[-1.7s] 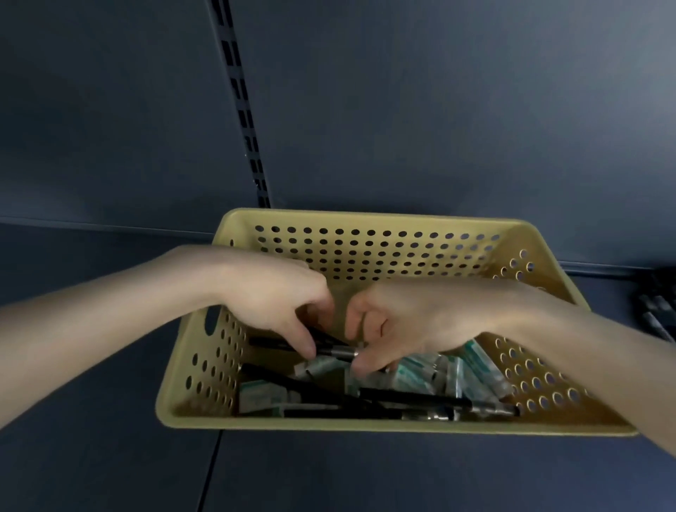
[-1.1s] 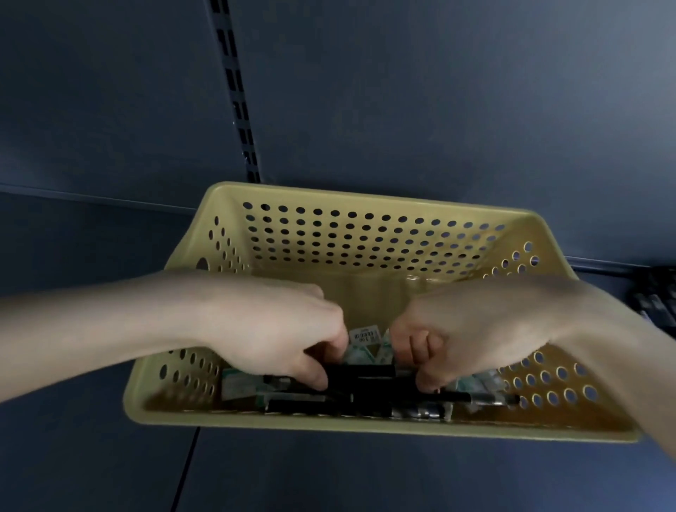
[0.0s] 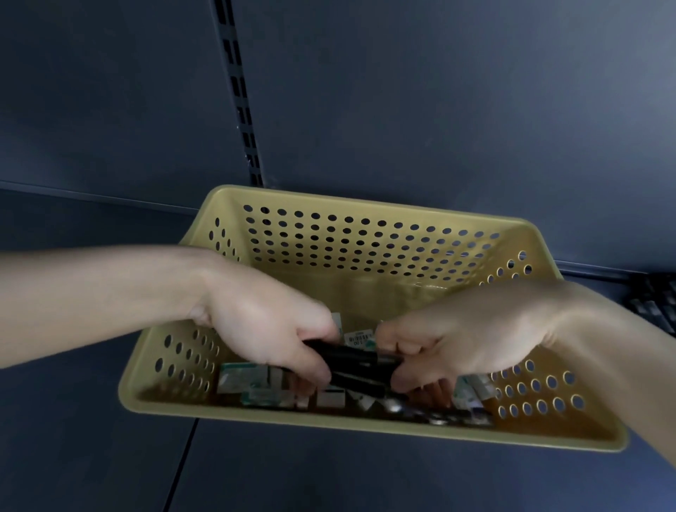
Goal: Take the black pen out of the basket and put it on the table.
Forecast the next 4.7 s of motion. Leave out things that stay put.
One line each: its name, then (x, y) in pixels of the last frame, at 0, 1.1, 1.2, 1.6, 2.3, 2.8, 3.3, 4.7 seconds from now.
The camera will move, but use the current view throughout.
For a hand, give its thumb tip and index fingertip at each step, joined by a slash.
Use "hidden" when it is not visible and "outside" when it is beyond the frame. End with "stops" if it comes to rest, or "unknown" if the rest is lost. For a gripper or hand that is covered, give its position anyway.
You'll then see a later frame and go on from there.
bunch of black pens: (357, 367) (370, 268) (373, 273) (424, 251) (482, 274) (474, 284) (481, 283) (405, 279)
black pen: (417, 416) (417, 416) (417, 416) (417, 416) (430, 417) (431, 418) (407, 400) (399, 284)
left hand: (340, 371)/(328, 386) (392, 296)/(404, 288) (397, 301)/(409, 292) (372, 331)/(386, 327) (394, 399)/(392, 402) (404, 395)/(389, 411) (384, 390)/(380, 386) (398, 186)/(404, 177)
right hand: (384, 376)/(389, 377) (388, 220)/(355, 247) (387, 216)/(355, 244) (432, 182)/(420, 205) (441, 241)/(461, 266) (432, 257)/(433, 284) (436, 253)/(435, 279) (352, 289)/(353, 283)

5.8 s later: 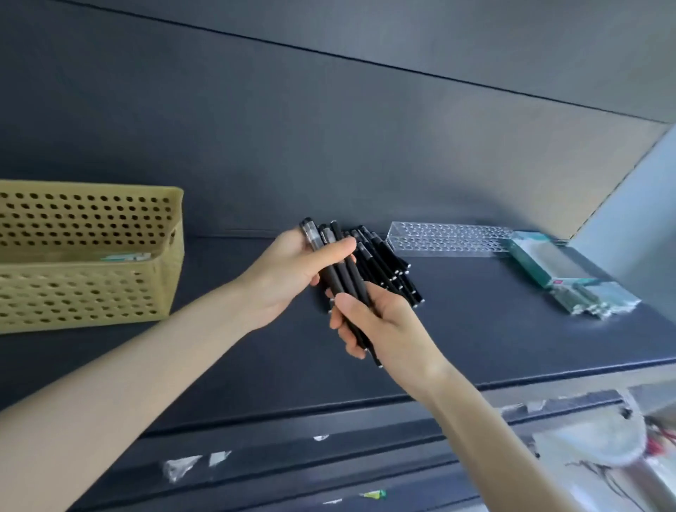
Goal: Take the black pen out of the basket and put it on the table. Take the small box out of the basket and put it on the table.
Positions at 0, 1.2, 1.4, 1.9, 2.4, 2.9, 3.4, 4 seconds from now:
yellow perforated plastic basket: (84, 253) (84, 253) (84, 253) (84, 253) (84, 253) (84, 253) (56, 214) (92, 232)
bunch of black pens: (343, 285) (369, 247) hidden hidden hidden hidden hidden hidden
left hand: (356, 240)/(354, 254) (362, 225)/(343, 207) (363, 256)/(340, 235) (352, 255)/(337, 232) (246, 265)/(247, 274) outside outside outside
right hand: (339, 296)/(334, 314) (380, 245)/(385, 232) (377, 253)/(382, 236) (369, 255)/(377, 239) (306, 257)/(298, 260) (101, 268)/(151, 261) (128, 264)/(141, 243) (136, 287)/(179, 270)

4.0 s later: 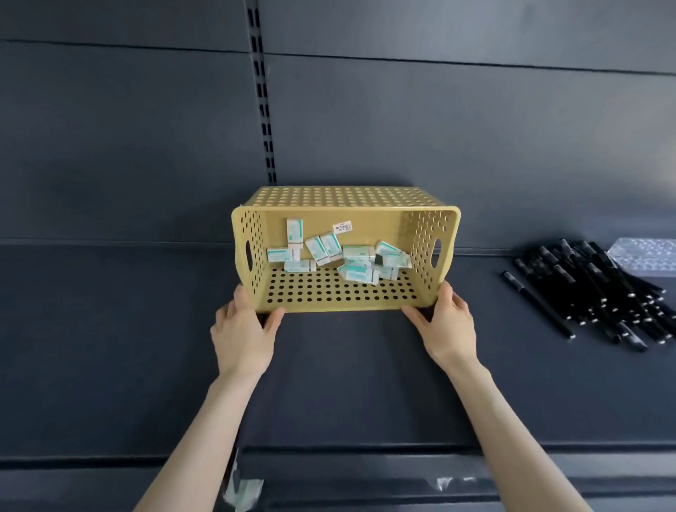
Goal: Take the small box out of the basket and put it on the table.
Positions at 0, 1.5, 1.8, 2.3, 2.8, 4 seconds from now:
stack of small white and teal boxes: (308, 257) (309, 265) (313, 270) (316, 272) (314, 260) (314, 278)
stack of small white and teal boxes: (360, 271) (356, 269) (352, 275) (356, 276) (357, 275) (355, 284)
left hand: (279, 306)/(247, 293) (319, 260)/(310, 257) (315, 267)/(305, 262) (324, 268)/(314, 259) (324, 259)/(314, 252) (323, 275)/(313, 258)
right hand: (406, 303)/(432, 288) (348, 256)/(358, 254) (342, 267)/(352, 260) (342, 271)/(352, 253) (342, 272)/(354, 250) (339, 277)/(343, 260)

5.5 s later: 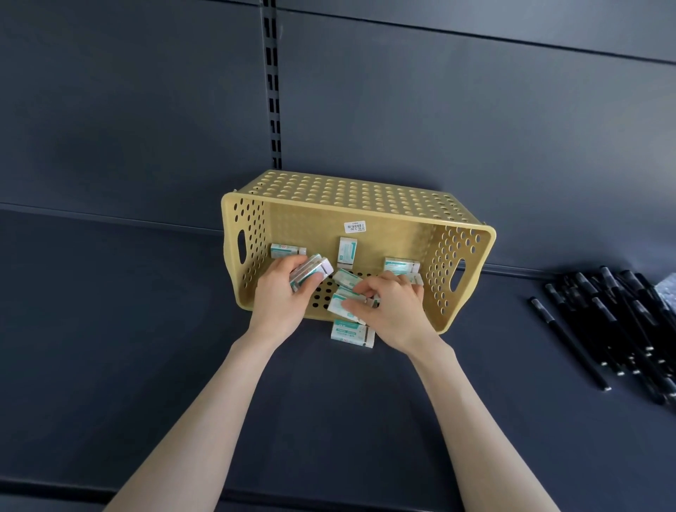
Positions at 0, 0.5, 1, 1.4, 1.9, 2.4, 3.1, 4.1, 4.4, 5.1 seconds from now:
stack of small white and teal boxes: (311, 272) (309, 271) (309, 269) (309, 270) (311, 271) (301, 331) (303, 340) outside outside outside
stack of small white and teal boxes: (350, 305) (349, 304) (354, 292) (352, 296) (358, 292) (352, 338) (355, 342) outside outside outside
left hand: (319, 270)/(307, 254) (318, 270)/(307, 253) (318, 268)/(306, 251) (317, 269)/(308, 254) (320, 271)/(309, 255) (312, 328)/(306, 313) (309, 344)/(298, 316) outside outside outside
right hand: (344, 292)/(355, 283) (343, 294)/(345, 283) (340, 288)/(350, 284) (352, 281)/(350, 272) (350, 293)/(357, 269) (344, 336)/(347, 324) (347, 343)/(356, 314) outside outside outside

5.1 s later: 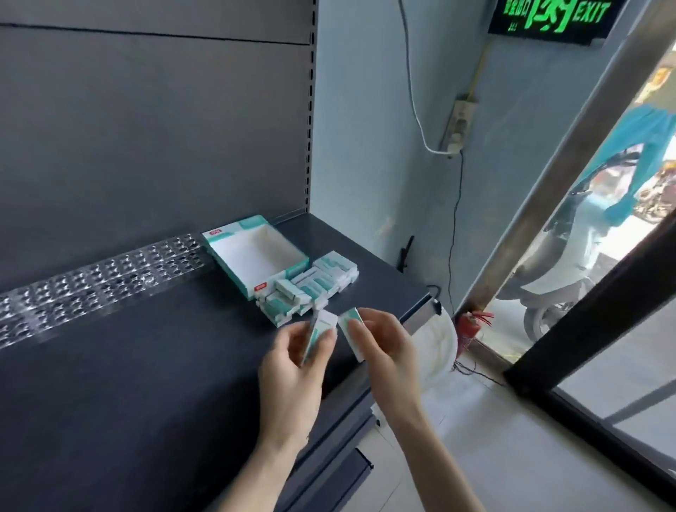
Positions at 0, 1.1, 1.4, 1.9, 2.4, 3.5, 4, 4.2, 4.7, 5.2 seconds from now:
stack of small white and teal boxes: (319, 335) (347, 302) (355, 305) (355, 306) (355, 306) hidden hidden hidden hidden hidden
stack of small white and teal boxes: (354, 330) (363, 287) (363, 290) (365, 291) (365, 291) hidden hidden hidden hidden hidden
left hand: (332, 329)/(321, 325) (353, 294)/(336, 301) (347, 294)/(342, 294) (325, 323)/(315, 315) outside unknown
right hand: (348, 321)/(350, 315) (365, 276)/(362, 286) (359, 282)/(357, 282) (367, 283)/(355, 270) outside unknown

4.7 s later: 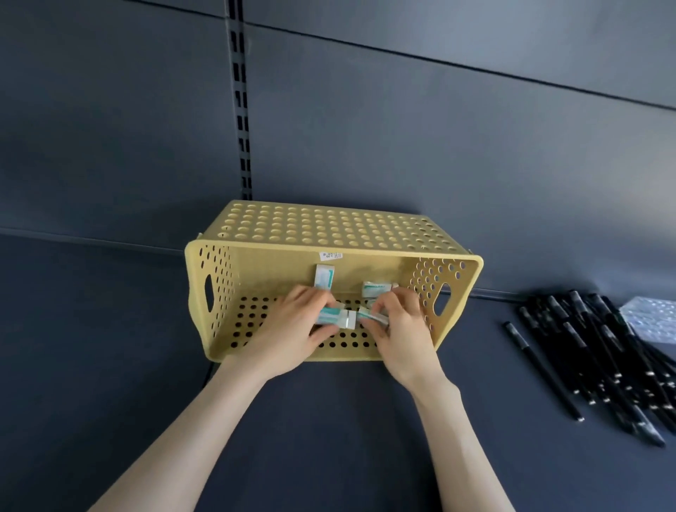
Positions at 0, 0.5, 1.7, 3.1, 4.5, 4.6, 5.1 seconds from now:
stack of small white and teal boxes: (335, 317) (319, 312) (320, 321) (330, 277) (546, 453) outside outside
stack of small white and teal boxes: (374, 316) (369, 320) (370, 312) (369, 302) (623, 486) outside outside
left hand: (339, 322)/(333, 304) (332, 319)/(324, 294) (327, 318)/(330, 306) (339, 282)/(323, 275) (557, 446)/(548, 431) outside/(662, 503) outside
right hand: (364, 317)/(375, 311) (356, 319)/(369, 317) (361, 314)/(369, 299) (354, 301)/(366, 294) (630, 474)/(620, 459) outside outside

